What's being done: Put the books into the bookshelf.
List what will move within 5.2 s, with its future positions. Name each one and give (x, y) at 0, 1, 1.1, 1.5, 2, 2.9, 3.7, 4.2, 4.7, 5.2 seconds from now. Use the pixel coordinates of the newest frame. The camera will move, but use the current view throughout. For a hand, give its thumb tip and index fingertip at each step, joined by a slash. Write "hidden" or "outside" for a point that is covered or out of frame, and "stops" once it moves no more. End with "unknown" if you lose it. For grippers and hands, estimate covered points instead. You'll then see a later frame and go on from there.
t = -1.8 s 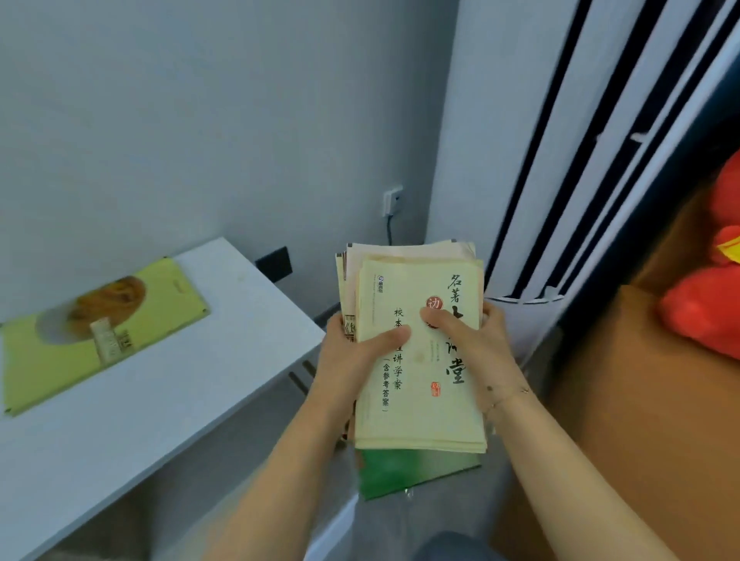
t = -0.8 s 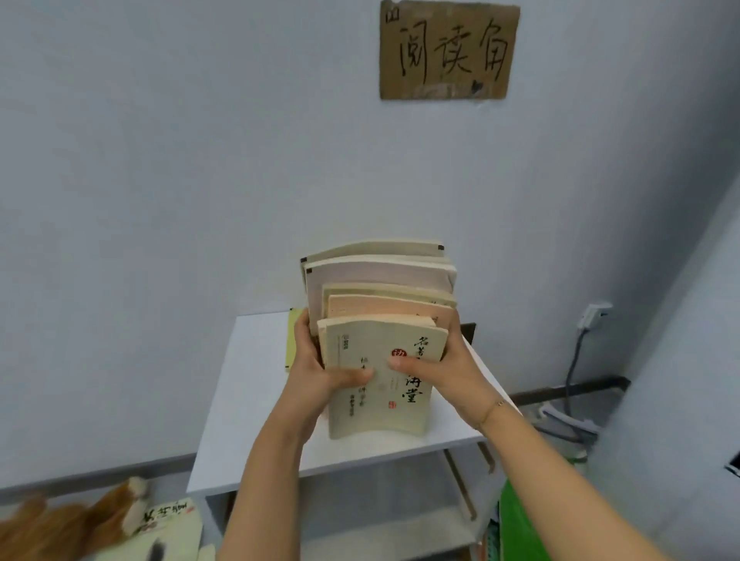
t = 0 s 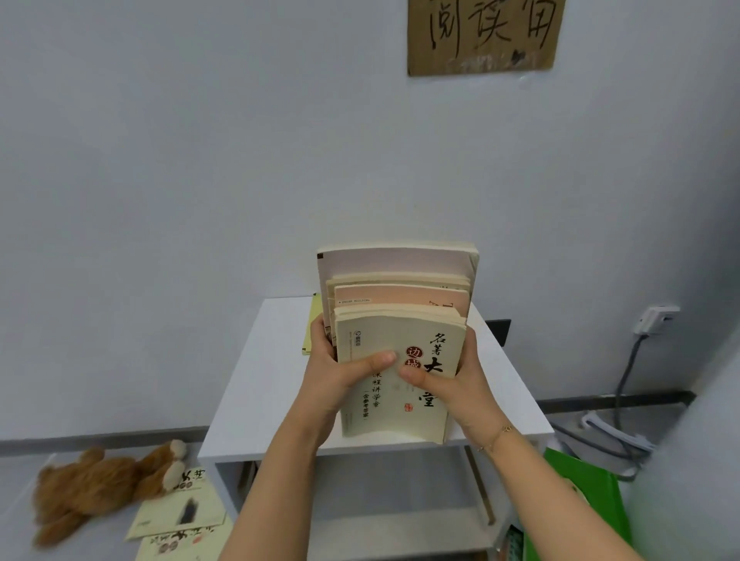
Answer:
stack of cream paperback books: (397, 347) (396, 354) (400, 369) (408, 533) outside (356, 478) (311, 469) (315, 475) (310, 472) (313, 465)
left hand: (396, 364)/(355, 314) (385, 361)/(311, 300) (395, 383)/(346, 329) outside/(336, 486) outside (365, 518)/(322, 498) (337, 492)/(290, 478) (279, 508)/(302, 498) (279, 487)/(301, 467) (279, 494)/(303, 474)
right hand: (398, 377)/(431, 326) (405, 387)/(430, 332) (414, 403)/(431, 344) outside/(440, 453) outside/(382, 539) (370, 525)/(379, 503) (338, 465)/(332, 465) (336, 467)/(336, 460) (326, 445)/(317, 454) (327, 447)/(322, 447)

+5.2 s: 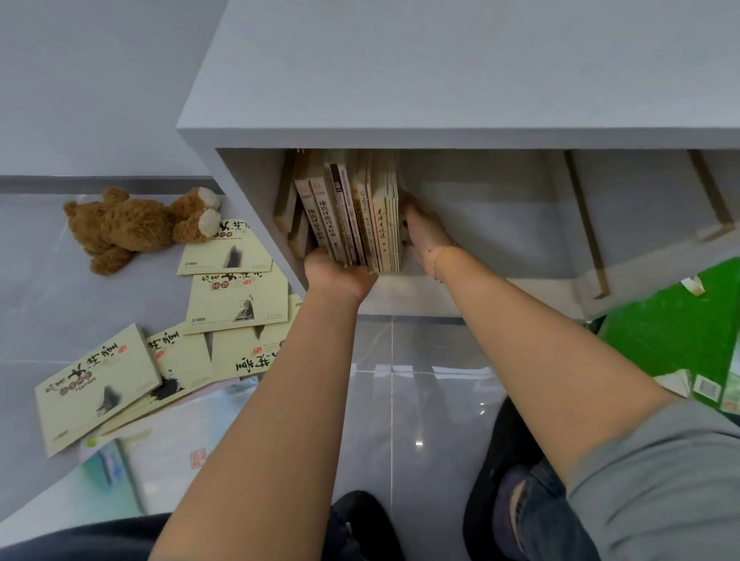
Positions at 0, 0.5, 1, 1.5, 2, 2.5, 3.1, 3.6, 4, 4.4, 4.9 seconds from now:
stack of cream paperback books: (372, 212) (385, 217) (373, 203) (371, 205) (369, 199) (369, 204) (370, 211) (371, 210) (384, 230) stops
left hand: (331, 239)/(359, 222) (374, 187)/(384, 170) (332, 205)/(337, 125) (315, 203)/(340, 122) (330, 210)/(351, 138) (326, 219)/(335, 136) (337, 221)/(335, 134) (346, 223)/(338, 137) (390, 235)/(411, 199) outside outside
right hand: (393, 190)/(384, 194) (402, 195)/(394, 189) (349, 259)/(402, 193) (362, 222)/(401, 171) (355, 225)/(398, 167) (356, 243)/(399, 186) (365, 271)/(398, 192) (385, 265)/(398, 186) (479, 311)/(465, 262) outside outside

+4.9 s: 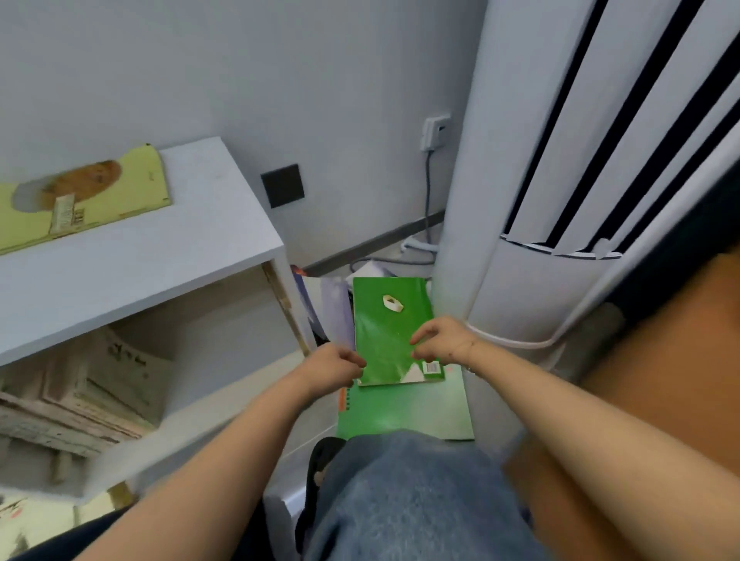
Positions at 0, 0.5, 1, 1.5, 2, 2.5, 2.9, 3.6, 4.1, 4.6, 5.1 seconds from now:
green math textbook with purple band: (395, 330) (393, 328) (400, 328) (434, 368) (453, 385) (436, 378) (452, 389) (416, 418) (465, 462) stops
green math textbook with orange band: (405, 411) (405, 411) (405, 411) (405, 411) (400, 404) (395, 401) (384, 375) (344, 381) (355, 368) (414, 394) (412, 407)
left hand: (355, 371)/(364, 367) (372, 363)/(358, 355) (385, 347)/(383, 335) (425, 395)/(433, 383) (359, 416)/(330, 415) (367, 405)/(365, 392) (365, 347)/(372, 328) (332, 334)/(348, 328) (345, 321)/(357, 317) (374, 340)/(368, 335) (379, 385)/(363, 385)
right hand: (414, 358)/(413, 349) (416, 340)/(413, 341) (418, 329)/(420, 334) (435, 364)/(436, 372) (445, 363)/(442, 356) (432, 374)/(427, 364) (442, 378)/(438, 365) (446, 410)/(440, 410) (387, 361)/(384, 343) (423, 371)/(428, 370) (436, 385)/(444, 380)

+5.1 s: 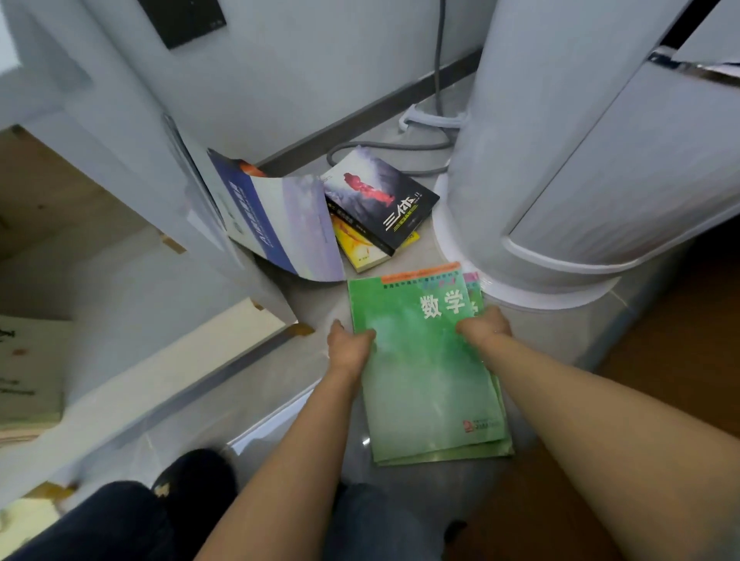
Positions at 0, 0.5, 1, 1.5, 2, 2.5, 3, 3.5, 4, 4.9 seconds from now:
green math textbook with orange band: (425, 364) (484, 367) stops
white and blue AI brochure: (272, 220) (281, 205) (395, 295) (422, 369) (409, 372) stops
dark Three-Body novel with red figure: (378, 199) (378, 199) (378, 199) (378, 199) (378, 199) (387, 182) (409, 287) (418, 284) (414, 294) (417, 329)
yellow Three-Body novel: (362, 244) (362, 244) (362, 244) (362, 244) (362, 244) (362, 244) (362, 244) (383, 191) (399, 159) (419, 260)
red and black Three-Body novel: (249, 169) (249, 169) (249, 169) (249, 169) (249, 169) (249, 169) (249, 169) (249, 169) (249, 169) (308, 207)
left hand: (377, 331)/(356, 328) (307, 250)/(307, 264) (361, 326)/(365, 306) (364, 388)/(358, 375) (383, 232)/(373, 237) (384, 228)/(380, 233) (357, 324)/(362, 309) (363, 245)/(357, 245) (357, 231)/(359, 215) (321, 220)/(328, 237)
right hand: (456, 326)/(466, 316) (422, 311)/(428, 294) (515, 256)/(479, 266) (467, 343)/(482, 334) (422, 292)/(420, 292) (437, 278)/(428, 287) (424, 311)/(421, 308) (422, 311)/(423, 305) (435, 289)/(425, 301) (420, 299)/(425, 302)

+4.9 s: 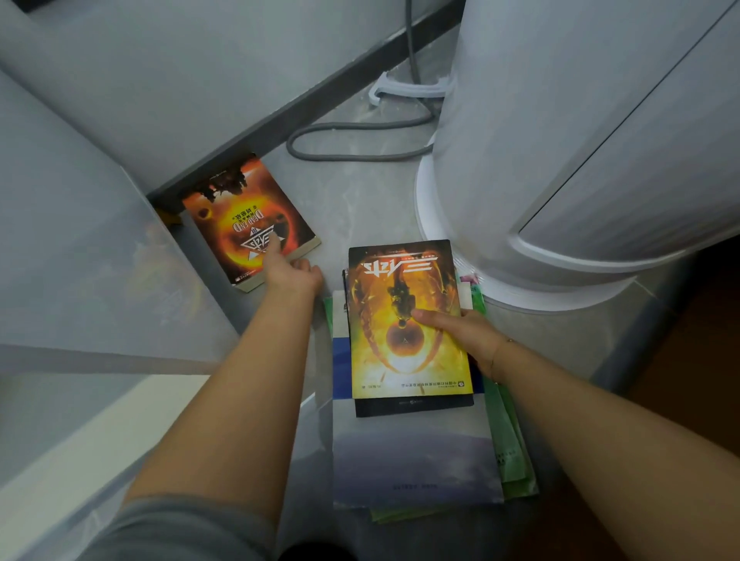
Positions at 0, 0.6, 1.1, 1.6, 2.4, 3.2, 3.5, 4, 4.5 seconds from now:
yellow Three-Body novel: (407, 320) (409, 317) (408, 318) (415, 337) hidden hidden hidden hidden hidden
red and black Three-Body novel: (251, 222) (255, 219) (259, 217) (320, 261) hidden hidden hidden hidden hidden

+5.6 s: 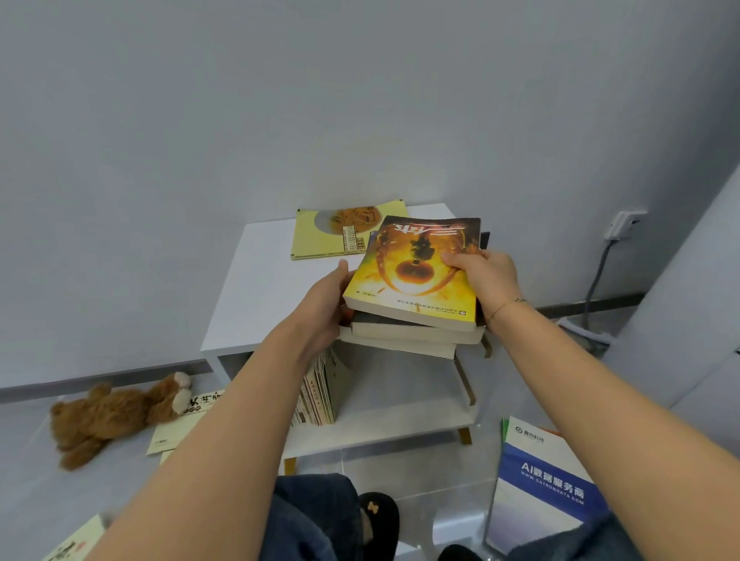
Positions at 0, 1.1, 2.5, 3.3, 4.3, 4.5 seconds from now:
dark Three-Body novel with red figure: (414, 327) (409, 286) (417, 315) (403, 326) (407, 95) (418, 184)
yellow Three-Body novel: (416, 268) (479, 251) (436, 243) (412, 271) (410, 207) (413, 253)
red and black Three-Body novel: (399, 345) (406, 341) (406, 341) (403, 343) (402, 76) (422, 167)
left hand: (345, 263)/(375, 276) (368, 278)/(371, 262) (390, 244)/(394, 245) (395, 259)/(386, 280) (401, 200)/(374, 184) (405, 248)/(395, 210)
right hand: (441, 255)/(448, 255) (510, 246)/(505, 252) (466, 241)/(470, 228) (435, 263)/(453, 281) (434, 231)/(453, 177) (425, 263)/(430, 222)

